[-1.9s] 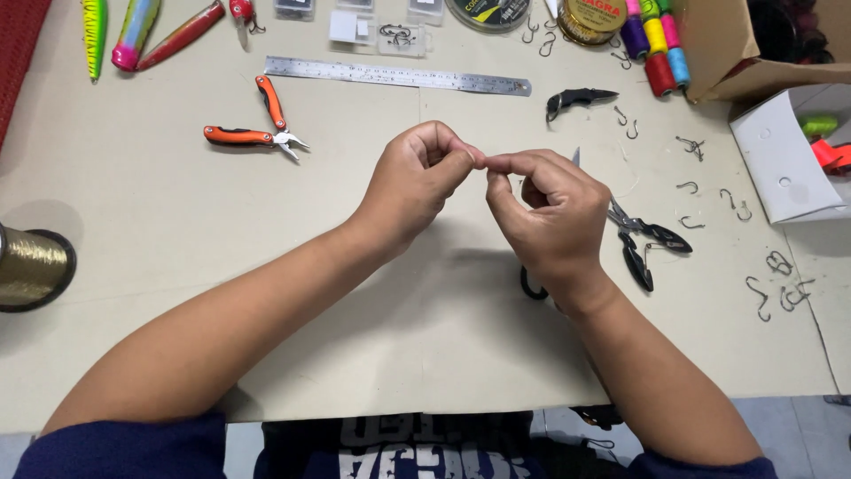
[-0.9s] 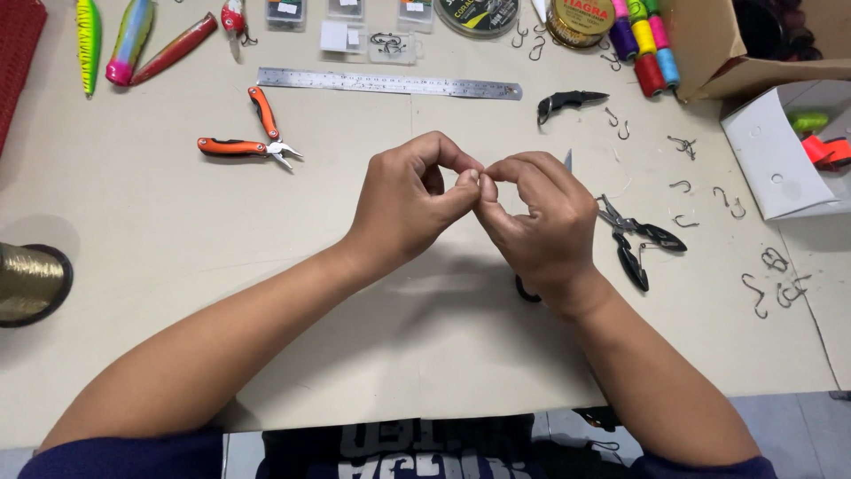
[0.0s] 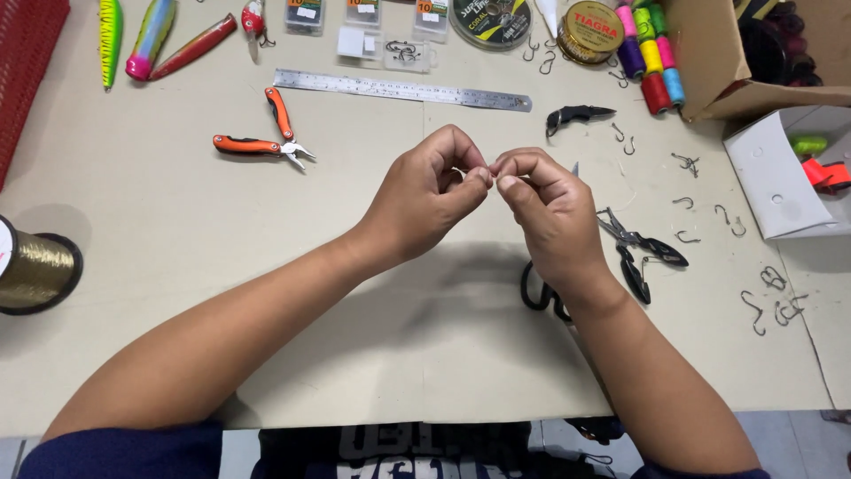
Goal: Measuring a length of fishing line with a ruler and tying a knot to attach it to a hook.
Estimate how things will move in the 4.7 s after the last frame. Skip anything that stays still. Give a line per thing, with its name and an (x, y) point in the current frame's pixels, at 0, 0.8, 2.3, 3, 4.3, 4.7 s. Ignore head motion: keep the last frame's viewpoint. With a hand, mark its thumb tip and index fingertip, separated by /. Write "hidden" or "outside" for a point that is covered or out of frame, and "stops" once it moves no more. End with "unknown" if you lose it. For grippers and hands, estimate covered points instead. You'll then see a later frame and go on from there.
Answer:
left hand: (476, 179)/(483, 174) (488, 174)/(496, 172) (488, 179)/(500, 176) (481, 171)/(489, 168) (484, 169)/(488, 167) (492, 172)/(495, 168)
right hand: (508, 176)/(500, 184) (510, 174)/(498, 180) (513, 180)/(510, 178) (521, 167)/(519, 158) (504, 174)/(504, 163) (500, 179)/(503, 169)

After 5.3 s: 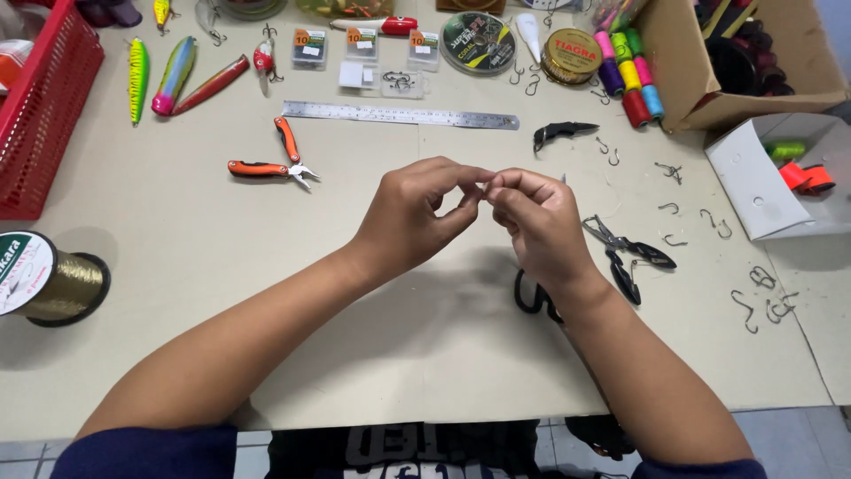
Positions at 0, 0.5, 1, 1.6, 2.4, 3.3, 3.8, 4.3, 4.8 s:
left hand: (474, 191)/(489, 179) (474, 187)/(481, 184) (473, 191)/(483, 190) (471, 187)/(475, 183) (469, 191)/(467, 204) (470, 183)/(479, 195) (479, 188)/(487, 194) (475, 190)/(483, 194) (474, 189)/(479, 193)
right hand: (491, 191)/(486, 193) (489, 191)/(480, 196) (488, 193)/(480, 201) (487, 196)/(482, 200) (483, 198)/(483, 196) (484, 184)/(483, 182) (492, 184)/(494, 189) (495, 197)/(495, 199) (499, 204)/(494, 209)

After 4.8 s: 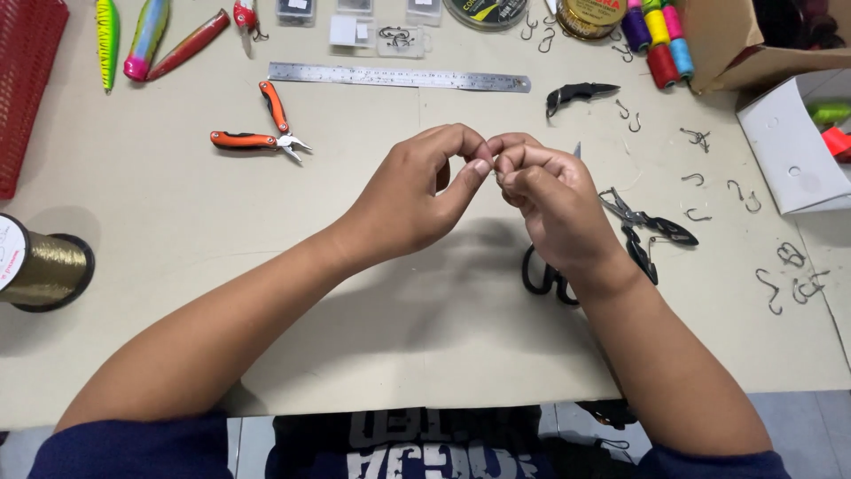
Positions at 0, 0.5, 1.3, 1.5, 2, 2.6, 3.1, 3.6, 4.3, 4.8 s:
right hand: (508, 180)/(502, 185) (514, 164)/(513, 170) (479, 165)/(488, 152) (483, 163)/(484, 161) (497, 154)/(493, 151) (516, 155)/(508, 152) (510, 154)/(500, 155) (510, 159)/(504, 163) (514, 157)/(504, 156) (518, 150)/(506, 133)

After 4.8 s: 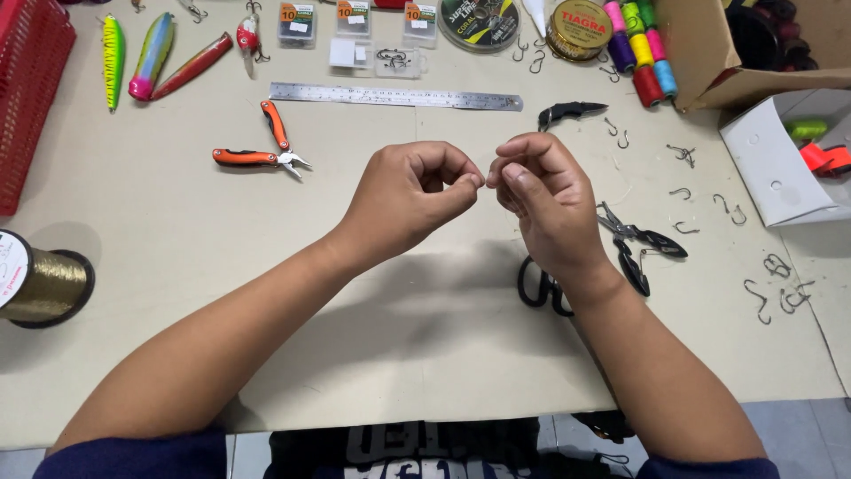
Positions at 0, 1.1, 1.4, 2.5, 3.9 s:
thin clear fishing line: (485, 184) (485, 176) (478, 167) (484, 179) (490, 183)
left hand: (472, 184)/(475, 186) (467, 177)/(479, 178) (461, 167)/(471, 167) (469, 182)/(479, 182) (475, 184)/(482, 184)
right hand: (512, 167)/(500, 151) (504, 160)/(490, 173) (501, 161)/(488, 167) (508, 155)/(500, 164) (509, 165)/(503, 168)

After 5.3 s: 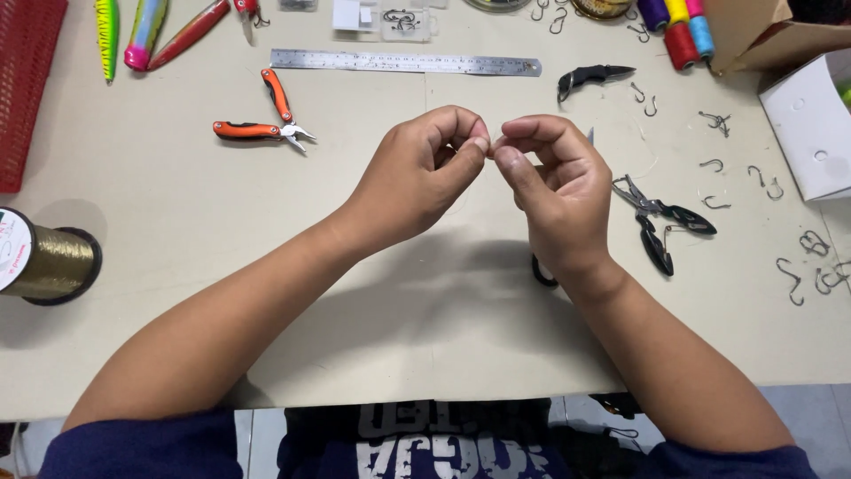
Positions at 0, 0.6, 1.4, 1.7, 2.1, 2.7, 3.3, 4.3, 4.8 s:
left hand: (476, 146)/(489, 152) (483, 146)/(494, 150) (482, 143)/(493, 150) (480, 147)/(491, 151) (485, 153)/(480, 127) (491, 159)/(498, 155) (488, 150)/(485, 163) (482, 159)/(488, 163) (474, 152)/(482, 156)
right hand: (506, 146)/(510, 124) (506, 145)/(504, 146) (511, 146)/(506, 149) (509, 148)/(504, 152) (513, 152)/(507, 157) (512, 148)/(510, 157) (509, 151)/(536, 145) (509, 144)/(518, 137) (493, 152)/(494, 138)

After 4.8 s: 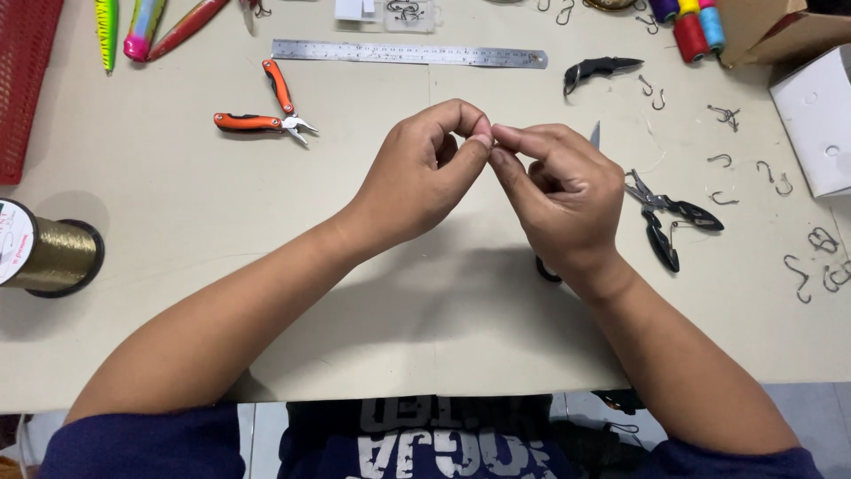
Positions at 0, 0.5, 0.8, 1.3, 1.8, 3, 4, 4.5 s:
thin clear fishing line: (493, 144) (495, 145) (494, 142) (491, 142) (494, 148) (481, 162) (490, 145) (496, 153)
left hand: (478, 144)/(486, 149) (486, 144)/(489, 149) (484, 139)/(485, 143) (478, 138)/(474, 136) (478, 135)/(478, 140) (454, 140)/(469, 157) (482, 139)/(486, 141) (481, 142)/(488, 146)
right hand: (498, 145)/(500, 129) (500, 142)/(512, 152) (501, 137)/(502, 130) (500, 145)/(496, 148) (499, 152)/(494, 167) (487, 165)/(481, 177) (497, 151)/(499, 141) (501, 155)/(501, 155)

